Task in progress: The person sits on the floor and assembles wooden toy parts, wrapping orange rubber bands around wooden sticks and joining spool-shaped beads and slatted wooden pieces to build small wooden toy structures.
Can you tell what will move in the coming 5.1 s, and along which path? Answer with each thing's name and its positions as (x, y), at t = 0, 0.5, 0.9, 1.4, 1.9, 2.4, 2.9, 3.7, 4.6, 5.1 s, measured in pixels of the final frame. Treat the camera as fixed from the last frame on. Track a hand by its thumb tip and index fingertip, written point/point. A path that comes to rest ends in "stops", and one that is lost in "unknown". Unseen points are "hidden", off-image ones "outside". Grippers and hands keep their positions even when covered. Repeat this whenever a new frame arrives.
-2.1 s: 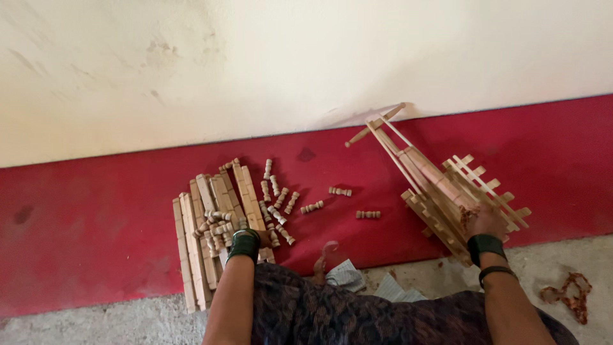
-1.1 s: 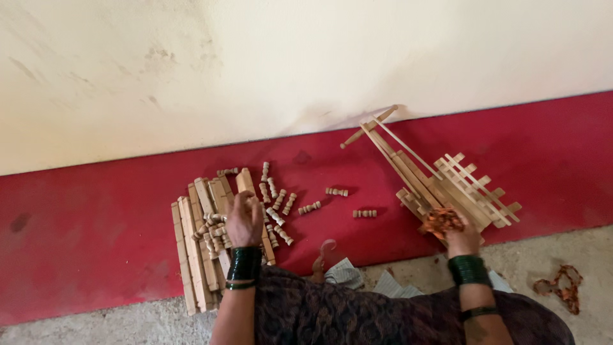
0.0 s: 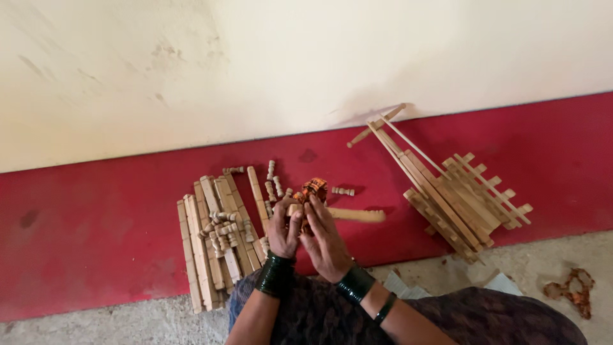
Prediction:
orange patterned rag: (312, 193) (338, 232) (320, 215) (361, 174) (375, 178) (330, 209) (364, 223) (351, 219) (350, 205) (363, 203)
grooved wooden stick: (337, 213) (319, 220) (317, 215) (364, 210) (373, 212) (328, 213) (356, 205) (346, 202) (344, 202) (360, 199)
left hand: (296, 210)/(296, 203) (300, 207)/(301, 197) (307, 205)/(310, 192) (341, 253)/(334, 251) (375, 299)/(382, 289) (321, 205)/(323, 185) (346, 180)/(356, 162) (334, 169)/(341, 153) (336, 178)/(348, 161) (364, 165)/(371, 148)
right hand: (306, 233)/(309, 203) (341, 240)/(339, 220) (325, 227)/(323, 207) (359, 180)/(365, 170) (373, 186)/(383, 170) (329, 212)/(329, 194) (360, 219)/(361, 207) (349, 208)/(351, 201) (351, 204)/(345, 197) (363, 200)/(359, 198)

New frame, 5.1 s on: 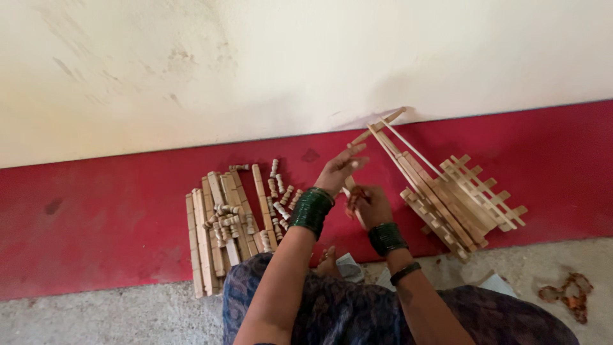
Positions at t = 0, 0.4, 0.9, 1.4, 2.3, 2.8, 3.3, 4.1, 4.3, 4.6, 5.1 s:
orange patterned rag: (356, 198) (356, 200) (363, 176) (364, 206) (361, 214) (358, 186) (369, 230) (357, 207) (362, 222) (351, 200) (361, 222)
grooved wooden stick: (353, 195) (353, 192) (360, 190) (358, 192) (350, 193) (351, 198) (352, 202) (344, 196) (342, 203) (346, 204) (351, 206)
left hand: (357, 161)/(364, 146) (350, 166)/(355, 161) (367, 169)/(358, 160) (363, 169)/(350, 168) (339, 170)/(339, 157) (351, 169)/(351, 157) (336, 172)/(344, 170) (334, 170)/(338, 159) (321, 177)/(328, 159) (340, 176)/(353, 158) (337, 176)/(346, 160)
right hand: (357, 195)/(353, 194) (362, 202)/(363, 193) (360, 187)/(364, 170) (360, 207)/(365, 203) (352, 211)/(358, 212) (349, 187)/(353, 178) (374, 210)/(366, 208) (350, 208)/(355, 200) (354, 216)/(355, 210) (348, 202)/(351, 198) (364, 222)/(364, 215)

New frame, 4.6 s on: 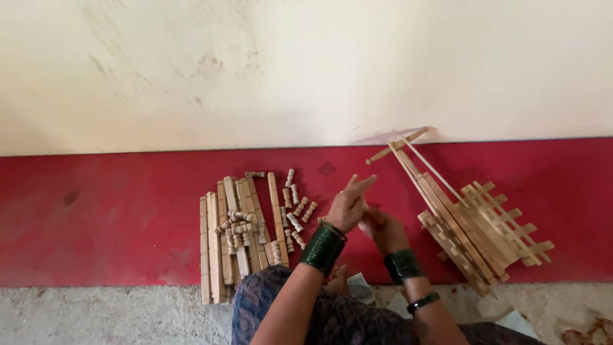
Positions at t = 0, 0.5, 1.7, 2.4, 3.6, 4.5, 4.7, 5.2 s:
orange patterned rag: (369, 218) (376, 241) (382, 253) (382, 246) (386, 235) (379, 240) (377, 241) (373, 231)
grooved wooden stick: (363, 223) (369, 224) (375, 231) (371, 230) hidden hidden (375, 231) (377, 232)
left hand: (360, 194)/(375, 177) (358, 194)/(368, 178) (364, 199)/(380, 193) (355, 197)/(370, 189) (374, 197)/(389, 182) (374, 204)/(389, 193) (365, 202)/(380, 193) (372, 206)/(388, 198)
right hand: (365, 221)/(369, 217) (379, 242)/(380, 235) (382, 239)/(378, 232) (376, 242)/(377, 233) (384, 228)/(381, 218) (376, 225)/(376, 218) (375, 239)/(380, 221) (369, 229)/(371, 216)

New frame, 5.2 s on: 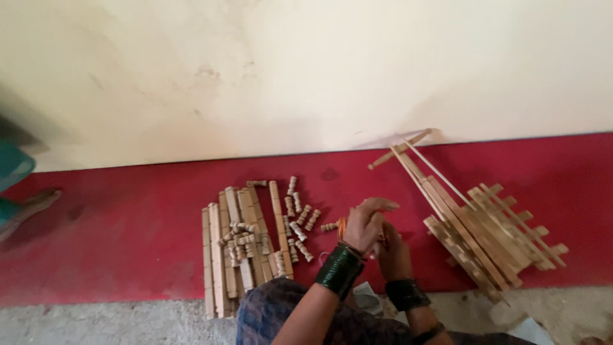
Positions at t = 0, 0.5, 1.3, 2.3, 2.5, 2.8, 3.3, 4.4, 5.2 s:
orange patterned rag: (377, 240) (379, 264) (373, 268) (490, 266) (492, 267) (500, 260) (526, 258) (512, 257) (395, 262)
grooved wooden stick: (380, 241) (385, 240) (350, 239) (473, 207) (465, 212) (454, 222) (451, 230) stops
grooved wooden stick: (282, 228) (282, 228) (282, 228) (282, 228) (282, 228) (282, 228) (286, 229) (309, 207) (371, 261)
left hand: (375, 215)/(392, 207) (371, 213)/(388, 202) (311, 219)/(319, 208) (326, 254)/(320, 236) (325, 253)/(307, 230) (306, 246)/(294, 228) (308, 242)/(292, 229) (308, 225)/(298, 210) (337, 251)/(347, 250)
right hand: (374, 238)/(375, 224) (394, 257)/(395, 237) (386, 260)/(377, 240) (503, 259)/(515, 247) (491, 261)/(503, 263) (515, 254)/(512, 244) (538, 256)/(546, 248) (520, 262)/(527, 255) (364, 268)/(359, 246)

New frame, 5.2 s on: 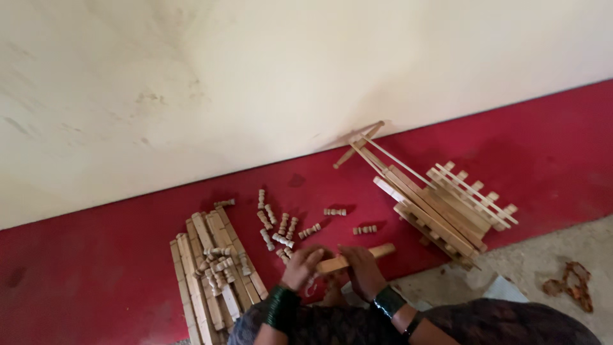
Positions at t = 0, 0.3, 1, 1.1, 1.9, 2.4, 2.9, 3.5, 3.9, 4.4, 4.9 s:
orange patterned rag: (375, 253) (336, 264) (349, 255) (349, 252) hidden hidden (364, 259) (370, 232) (368, 238) (366, 245) (365, 251)
left hand: (319, 256)/(329, 252) (318, 236)/(323, 220) (327, 228)/(333, 221) (328, 226)/(336, 221) (366, 217)/(368, 200) (370, 217)/(375, 199) (371, 213)/(370, 203) (357, 208)/(367, 193) (371, 212)/(374, 195) (376, 212)/(379, 192) (381, 245)/(374, 231)
right hand: (348, 266)/(339, 246) (339, 262)/(332, 241) (346, 257)/(338, 240) (351, 262)/(342, 240) (364, 232)/(347, 221) (371, 221)/(348, 218) (360, 239)/(354, 229) (362, 226)/(360, 217) (362, 235)/(358, 225) (360, 233)/(355, 221) (360, 238)/(357, 229)

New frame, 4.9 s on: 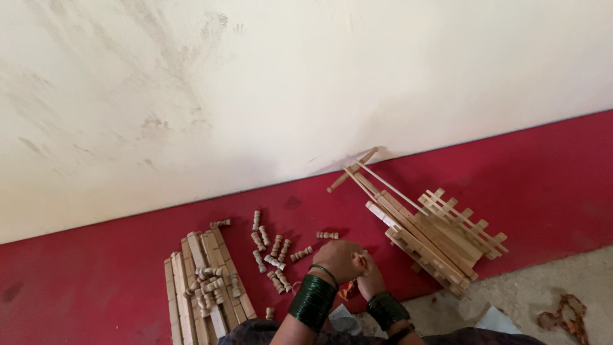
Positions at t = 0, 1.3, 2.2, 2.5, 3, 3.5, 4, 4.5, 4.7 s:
orange patterned rag: (354, 276) hidden (352, 286) (346, 289) (346, 289) (327, 276) (358, 281) (344, 265) (365, 296)
grooved wooden stick: hidden hidden (340, 261) (339, 267) (333, 270) (345, 269) (347, 271) (353, 268) (357, 271)
left hand: (366, 269)/(360, 255) (365, 244)/(344, 233) (318, 235)/(327, 227) (314, 244)/(325, 239) (306, 246)/(315, 235) (317, 252)/(321, 247) (329, 257)/(334, 227) (333, 251)/(341, 228) (339, 239)/(343, 224)
right hand: (350, 262)/(347, 253) (361, 249)/(339, 251) (358, 285)/(358, 270) (348, 277)/(355, 266) (342, 284)/(352, 277) (329, 276)/(328, 261) (360, 276)/(361, 263) (343, 273)/(338, 253) (340, 257)/(330, 244)

